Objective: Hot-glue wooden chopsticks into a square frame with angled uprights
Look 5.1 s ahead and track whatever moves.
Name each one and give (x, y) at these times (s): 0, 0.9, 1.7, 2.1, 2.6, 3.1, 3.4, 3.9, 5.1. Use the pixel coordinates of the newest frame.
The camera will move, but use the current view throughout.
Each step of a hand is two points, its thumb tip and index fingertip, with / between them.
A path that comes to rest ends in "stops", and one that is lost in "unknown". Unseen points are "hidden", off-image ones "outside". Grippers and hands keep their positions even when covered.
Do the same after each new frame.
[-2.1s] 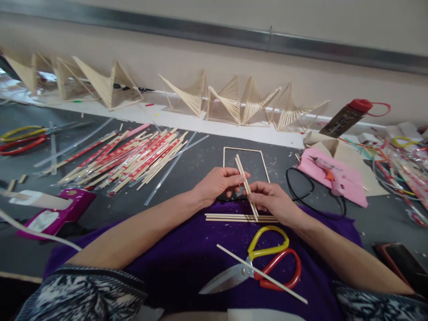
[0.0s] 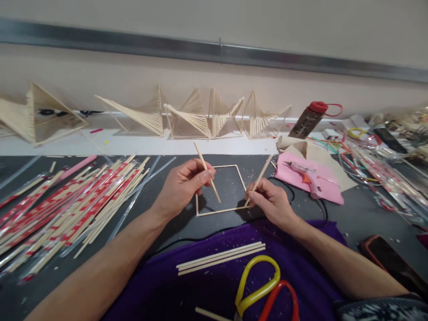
wooden chopstick: (258, 181) (223, 183) (218, 175) (222, 180) (223, 179) (222, 178) (223, 180) (223, 183) (186, 157)
wooden chopstick: (207, 173) (216, 192) (220, 191) (222, 196) (221, 197) (221, 196) (220, 196) (219, 197) (186, 170)
pink hot glue gun: (308, 174) (308, 174) (306, 170) (304, 171) (315, 159) (307, 149) (288, 145) hidden (254, 174)
left hand: (214, 171)/(214, 173) (232, 190)/(232, 188) (236, 191)/(238, 191) (237, 194)/(239, 193) (236, 193)/(238, 191) (236, 193)/(237, 191) (234, 194)/(237, 190) (234, 199)/(239, 191) (200, 165)/(201, 163)
right hand: (249, 194)/(249, 198) (236, 213)/(236, 218) (305, 178)/(306, 181) (308, 179)/(314, 183) (322, 163)/(316, 168) (316, 163)/(309, 155) (293, 162)/(287, 154) unknown

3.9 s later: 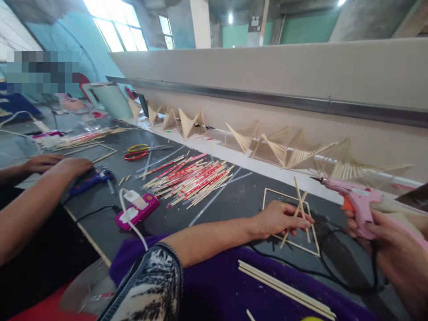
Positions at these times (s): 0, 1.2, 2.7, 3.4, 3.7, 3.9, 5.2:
wooden chopstick: (302, 210) (272, 173) (274, 175) (275, 176) stops
wooden chopstick: (294, 219) (268, 183) (271, 185) (271, 188) stops
pink hot glue gun: hidden (335, 215) (360, 215) (343, 223) stops
left hand: (315, 229)/(316, 225) (283, 184)/(281, 183) (285, 186)/(282, 185) (286, 188)/(283, 187) (286, 189)/(283, 189) stops

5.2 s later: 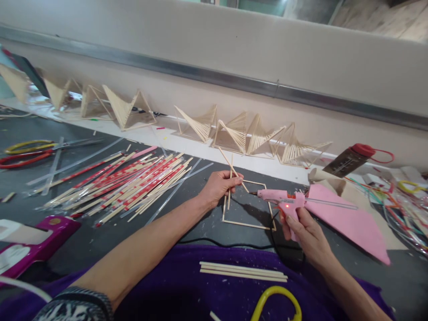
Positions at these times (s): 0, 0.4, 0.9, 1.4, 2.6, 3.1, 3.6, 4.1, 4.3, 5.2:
wooden chopstick: (233, 169) (233, 169) (234, 170) (233, 170) (234, 169) (237, 168) (236, 170) (255, 189) (261, 190) (270, 200)
wooden chopstick: (231, 182) (230, 183) (231, 183) (230, 182) (232, 181) (235, 183) (235, 182) (250, 200) (257, 202) (264, 208)
pink hot glue gun: (288, 202) (288, 202) (288, 202) (288, 203) (393, 196) (358, 197) (354, 199) (347, 211) stops
left hand: (245, 179)/(243, 179) (244, 178)/(242, 178) (245, 180)/(242, 179) (245, 179)/(242, 179) (245, 179)/(244, 179) (250, 182)/(247, 181) (249, 182)/(247, 181) (265, 204)/(263, 202) (271, 207)/(269, 205) (275, 215)/(274, 214)
right hand: (287, 216)/(282, 220) (288, 217)/(282, 219) (287, 217)/(281, 219) (287, 218)/(281, 217) (395, 206)/(380, 205) (367, 216)/(356, 209) (360, 229)/(352, 205) (342, 222)/(344, 215) (293, 232)/(288, 229) (279, 230)/(278, 229)

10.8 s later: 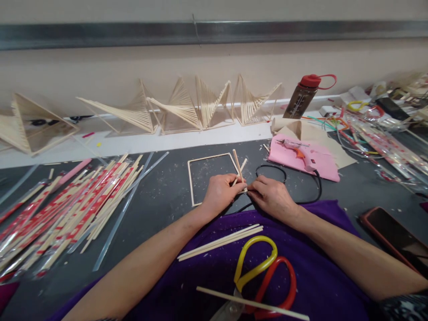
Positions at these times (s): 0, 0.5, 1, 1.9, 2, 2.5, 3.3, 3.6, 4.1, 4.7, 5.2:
wooden chopstick: (234, 183) (235, 183) (234, 183) (235, 183) (235, 183) (235, 184) (235, 184) (235, 185) (234, 186) (203, 176) (202, 166)
left hand: (245, 184)/(245, 185) (245, 184)/(245, 185) (244, 184)/(244, 186) (245, 185)/(246, 186) (244, 186)/(246, 186) (245, 185)/(246, 186) (245, 186)/(246, 187) (246, 186)/(246, 188) (245, 186)/(246, 184) (219, 165)/(220, 167) (212, 163)/(221, 158)
right hand: (250, 191)/(249, 192) (249, 191)/(250, 192) (248, 190)/(250, 192) (248, 189)/(250, 193) (248, 189)/(251, 193) (248, 190)/(252, 195) (249, 190)/(251, 195) (248, 190)/(251, 194) (251, 190)/(248, 192) (255, 193)/(250, 191) (250, 204)/(243, 205)

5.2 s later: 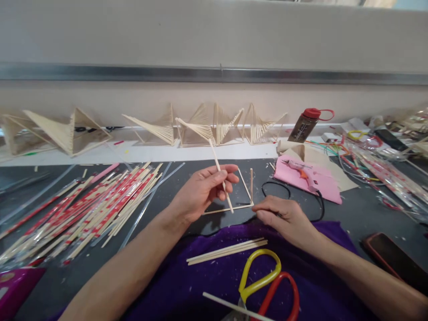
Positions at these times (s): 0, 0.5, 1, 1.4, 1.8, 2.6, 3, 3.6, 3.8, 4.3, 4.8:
wooden chopstick: (221, 177) (238, 185) (227, 182) (211, 164) (213, 164) (214, 164) (210, 162) (194, 153) (199, 146) stops
pink hot glue gun: (305, 172) (305, 172) (305, 172) (306, 171) (306, 170) (307, 157) (301, 155) (267, 148) (266, 147) (262, 152) (263, 152)
left hand: (230, 175)/(236, 171) (246, 192)/(251, 188) (244, 194)/(248, 193) (231, 178)/(234, 176) (233, 179)/(236, 177) (233, 179)/(235, 177) (229, 176)/(232, 173) (205, 155)/(209, 153) (209, 147)/(211, 146) (214, 147)/(216, 147) (213, 147)/(215, 147)
right hand: (259, 214)/(252, 215) (249, 218)/(245, 221) (270, 201)/(270, 213) (306, 173)/(313, 178) (302, 173)/(309, 179) (314, 167)/(308, 164) (307, 167)/(301, 165) (269, 161)/(264, 155) (272, 154)/(264, 156) (267, 159)/(263, 163) (266, 159)/(264, 165)

